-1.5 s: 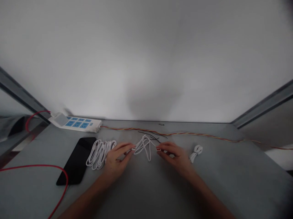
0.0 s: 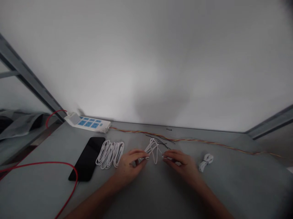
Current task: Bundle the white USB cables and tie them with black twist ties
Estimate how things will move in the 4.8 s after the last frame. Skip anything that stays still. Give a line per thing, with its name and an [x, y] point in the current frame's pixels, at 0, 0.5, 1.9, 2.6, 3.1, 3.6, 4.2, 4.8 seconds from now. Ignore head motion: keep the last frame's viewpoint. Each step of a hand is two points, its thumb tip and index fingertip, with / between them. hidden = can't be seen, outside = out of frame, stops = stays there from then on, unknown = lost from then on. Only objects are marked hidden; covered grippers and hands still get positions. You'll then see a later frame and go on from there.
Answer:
left hand: [146, 159]/[149, 157] [144, 159]/[148, 156] [145, 159]/[148, 156] [143, 153]/[144, 152] [145, 157]/[140, 153] [145, 158]/[140, 155] [153, 161]/[142, 157] [151, 160]/[141, 155]
right hand: [165, 158]/[160, 156] [165, 158]/[161, 156] [166, 158]/[161, 156] [169, 151]/[164, 148] [161, 157]/[164, 154] [163, 157]/[171, 156] [158, 156]/[168, 158] [167, 151]/[172, 155]

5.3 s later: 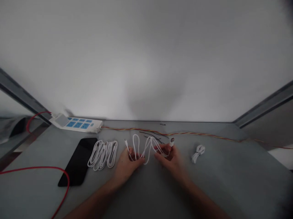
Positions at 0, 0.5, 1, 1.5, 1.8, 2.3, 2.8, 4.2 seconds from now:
left hand: [145, 158]/[133, 155] [144, 155]/[130, 155] [146, 155]/[139, 151] [149, 159]/[145, 160] [148, 158]/[144, 158] [150, 161]/[148, 153] [149, 158]/[145, 156] [144, 153]/[141, 151]

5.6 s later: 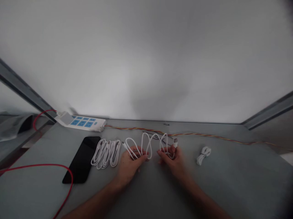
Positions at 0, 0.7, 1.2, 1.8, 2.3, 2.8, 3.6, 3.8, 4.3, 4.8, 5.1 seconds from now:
white USB cable: [149, 145] [150, 146] [150, 152] [147, 159] [154, 161] [155, 160] [158, 161] [156, 164] [154, 158] [152, 152] [154, 154]
left hand: [148, 154]/[143, 152] [150, 156]/[146, 148] [152, 162]/[156, 150] [151, 168]/[156, 159] [151, 169]/[152, 156] [152, 166]/[156, 155] [157, 165]/[162, 158] [160, 173]/[163, 160] [152, 163]/[158, 154] [147, 156]/[154, 151] [149, 157]/[155, 151]
right hand: [158, 150]/[170, 152] [156, 151]/[167, 151] [155, 155]/[147, 152] [150, 164]/[149, 171] [150, 167]/[150, 154] [157, 152]/[154, 151] [156, 153]/[156, 153] [156, 154]/[158, 157] [163, 146]/[161, 143] [172, 142]/[172, 144] [170, 144]/[169, 145]

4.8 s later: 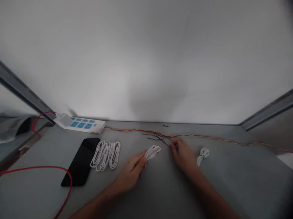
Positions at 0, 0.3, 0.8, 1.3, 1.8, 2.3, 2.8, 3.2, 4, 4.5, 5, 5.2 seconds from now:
white USB cable: [151, 153] [153, 155] [153, 155] [154, 157] [155, 157] [154, 153] [153, 166] [148, 170] [164, 149] [178, 150] stops
white USB cable: [115, 155] [115, 155] [115, 155] [115, 155] [115, 155] [115, 155] [115, 155] [115, 155] [115, 145] [144, 151] [148, 157] [148, 155]
black twist tie: [164, 142] [163, 141] [147, 147] [149, 151] [151, 156] [153, 160] [156, 163] [151, 167] [166, 152] [172, 151] [178, 150] [178, 150]
left hand: [147, 157]/[153, 152] [148, 159]/[154, 153] [149, 158]/[155, 151] [151, 160]/[157, 158] [147, 166]/[154, 154] [150, 166]/[151, 148] [148, 172]/[158, 159] [148, 163]/[148, 153] [135, 152]/[135, 146] [141, 160]/[148, 152] [145, 161]/[149, 157] [145, 155]/[150, 152]
right hand: [171, 143]/[171, 145] [169, 145]/[169, 146] [158, 154]/[155, 154] [151, 163]/[149, 168] [151, 158]/[149, 168] [151, 158]/[153, 165] [155, 161]/[157, 170] [152, 166]/[153, 172] [170, 151]/[169, 156] [167, 151]/[166, 147] [156, 158]/[155, 149] [154, 156]/[154, 148]

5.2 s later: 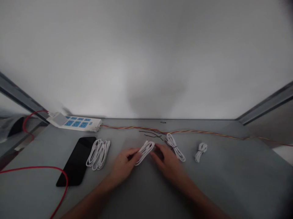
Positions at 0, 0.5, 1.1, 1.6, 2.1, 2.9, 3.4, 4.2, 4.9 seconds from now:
white USB cable: [145, 153] [147, 158] [149, 149] [147, 152] [146, 147] stops
left hand: [142, 153]/[146, 150] [148, 158]/[150, 156] [134, 145]/[134, 145] [126, 139]/[128, 139] [134, 148]/[137, 143] [135, 152]/[139, 149] stops
right hand: [151, 153]/[151, 146] [149, 156]/[150, 156] [164, 142]/[164, 140] [173, 137]/[169, 137] [161, 149]/[156, 147] stops

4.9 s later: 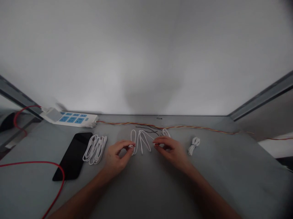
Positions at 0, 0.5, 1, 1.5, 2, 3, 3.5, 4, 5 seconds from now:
white USB cable: [141, 141] [141, 141] [143, 146] [143, 147] [141, 148] [143, 143] [142, 139] [142, 139] [143, 141]
left hand: [132, 148]/[135, 145] [129, 142]/[132, 137] [134, 150]/[131, 142] [135, 155]/[131, 155] [142, 156]/[134, 152] [145, 152]/[142, 150] [140, 146]/[137, 144] [140, 147]/[140, 145] [143, 151]/[140, 149]
right hand: [156, 145]/[152, 143] [158, 141]/[154, 138] [158, 140]/[156, 140] [148, 155]/[154, 149] [145, 158]/[151, 149] [146, 147]/[156, 146] [151, 141]/[164, 144] [153, 141]/[165, 143] [147, 146]/[159, 146]

